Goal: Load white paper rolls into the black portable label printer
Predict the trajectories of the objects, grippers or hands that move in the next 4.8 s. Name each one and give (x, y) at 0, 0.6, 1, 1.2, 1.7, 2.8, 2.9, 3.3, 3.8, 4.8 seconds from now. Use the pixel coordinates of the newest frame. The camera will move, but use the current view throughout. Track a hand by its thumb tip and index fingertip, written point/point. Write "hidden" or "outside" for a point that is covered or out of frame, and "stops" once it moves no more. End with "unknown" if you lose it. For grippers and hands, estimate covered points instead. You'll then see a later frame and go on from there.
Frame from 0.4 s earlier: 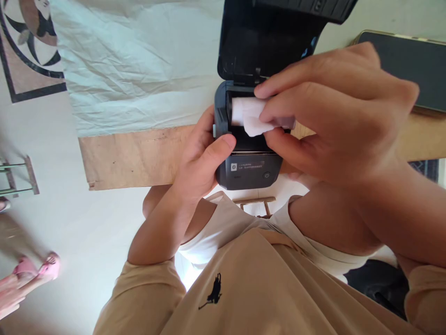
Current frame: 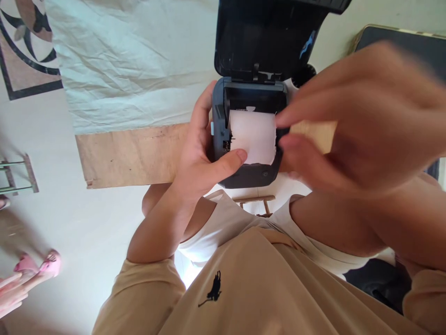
black portable label printer: (251, 104) (254, 128) (253, 129) (251, 128) (247, 122) (248, 96) (249, 97) (241, 98) (248, 113) (247, 114)
thick white paper roll with narrow core: (252, 130) (255, 161) (252, 163) (251, 161) (249, 155) hidden hidden hidden (370, 33) (338, 40)
thin white paper roll with wide black core: (303, 76) (303, 76) (303, 76) (303, 76) (303, 76) (303, 76) (303, 76) (303, 76) (303, 76) (308, 102)
left hand: (257, 150)/(239, 83) (241, 155)/(222, 84) (256, 142)/(243, 121) (247, 138)/(242, 116) (189, 95)/(234, 99) (198, 116)/(235, 108) (210, 121)/(238, 112) (216, 108)/(236, 118) (190, 99)/(240, 107) (195, 103)/(241, 108)

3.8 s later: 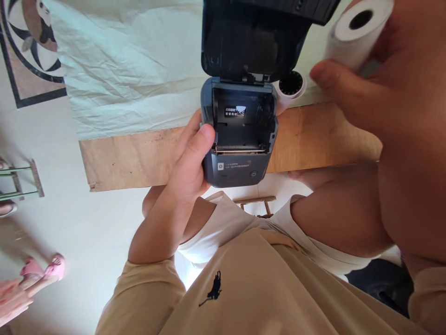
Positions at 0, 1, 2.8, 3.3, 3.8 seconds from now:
black portable label printer: (240, 116) (239, 118) (239, 135) (238, 108) (244, 128)
thick white paper roll with narrow core: (354, 37) (319, 47) stops
thin white paper roll with wide black core: (289, 89) (294, 105) (254, 103) (236, 133) (246, 162)
left hand: (184, 105)/(232, 110) (188, 108)/(233, 112) (181, 117)/(233, 109) (227, 149)/(221, 91) (228, 160)/(215, 89)
right hand: (305, 79)/(318, 36) (276, 117)/(276, 101) (263, 110)/(255, 98) (246, 167)/(247, 157) (284, 131)/(272, 90)

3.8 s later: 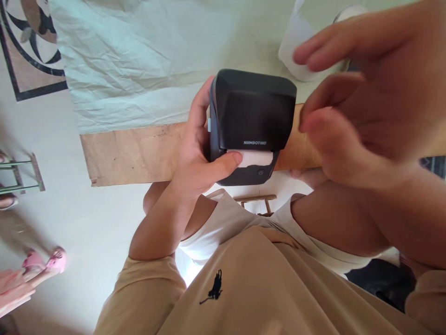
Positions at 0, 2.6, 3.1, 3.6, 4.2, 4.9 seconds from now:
black portable label printer: (251, 124) (249, 117) stops
thick white paper roll with narrow core: (307, 58) (307, 58) (307, 58) (307, 58) (355, 34) (349, 54)
thin white paper roll with wide black core: (254, 158) hidden (315, 99) (301, 106) stops
left hand: (233, 157)/(222, 82) (211, 112)/(240, 103) (221, 107)/(238, 105) (219, 109)/(237, 110) (218, 110)/(238, 112) (212, 112)/(241, 104)

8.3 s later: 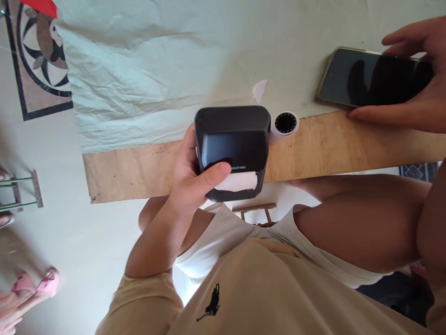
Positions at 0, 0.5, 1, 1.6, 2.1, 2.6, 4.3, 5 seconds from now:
black portable label printer: (233, 149) (233, 150) (233, 150) (228, 148) (229, 150) (229, 149) (233, 121) (230, 139)
thick white paper roll with narrow core: (237, 182) (239, 182) (241, 182) (236, 180) (237, 181) (238, 180) (235, 144) (282, 114)
smartphone in a clear case: hidden (322, 83) (347, 83) (344, 84) (355, 64) stops
left hand: (215, 164)/(218, 126) (261, 135)/(244, 101) (233, 166)/(221, 125) (229, 143)/(218, 97) (211, 171)/(217, 124) (211, 170)/(216, 122) (197, 143)/(217, 122) (200, 137)/(216, 124)

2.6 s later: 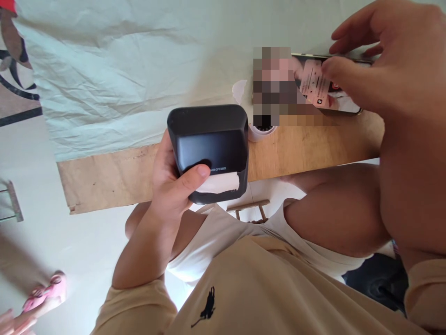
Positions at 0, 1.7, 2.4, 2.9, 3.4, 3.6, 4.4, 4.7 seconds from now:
black portable label printer: (209, 152) (208, 123) (207, 142) (209, 136) stops
thick white paper roll with narrow core: (220, 182) (214, 146) (260, 113) (286, 95) (278, 102) stops
thin white paper roll with wide black core: (262, 128) (262, 128) (262, 128) (262, 128) (265, 136) (275, 144) (268, 149) (299, 135)
left hand: (192, 174)/(192, 124) (172, 148)/(194, 124) (173, 141)/(193, 126) (162, 136)/(197, 123) (163, 139)/(195, 120) (163, 141)/(195, 122) (165, 143)/(196, 121) (169, 142)/(195, 122)

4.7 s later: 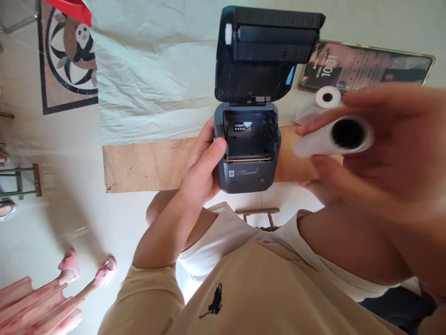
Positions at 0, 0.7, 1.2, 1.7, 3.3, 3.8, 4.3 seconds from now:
black portable label printer: (248, 132) (244, 158) (248, 125) (253, 148) (251, 122) (258, 130) (249, 130)
thin white paper roll with wide black core: (334, 137) (260, 124) (252, 148) (250, 177) (250, 145) (259, 150) (415, 71)
left hand: (212, 133)/(235, 118) (220, 143)/(235, 118) (234, 169)/(226, 107) (238, 178)/(232, 114) (220, 134)/(241, 132) (225, 139)/(252, 137) (219, 129)/(239, 131)
right hand: (310, 155)/(310, 114) (271, 137)/(265, 132) unknown

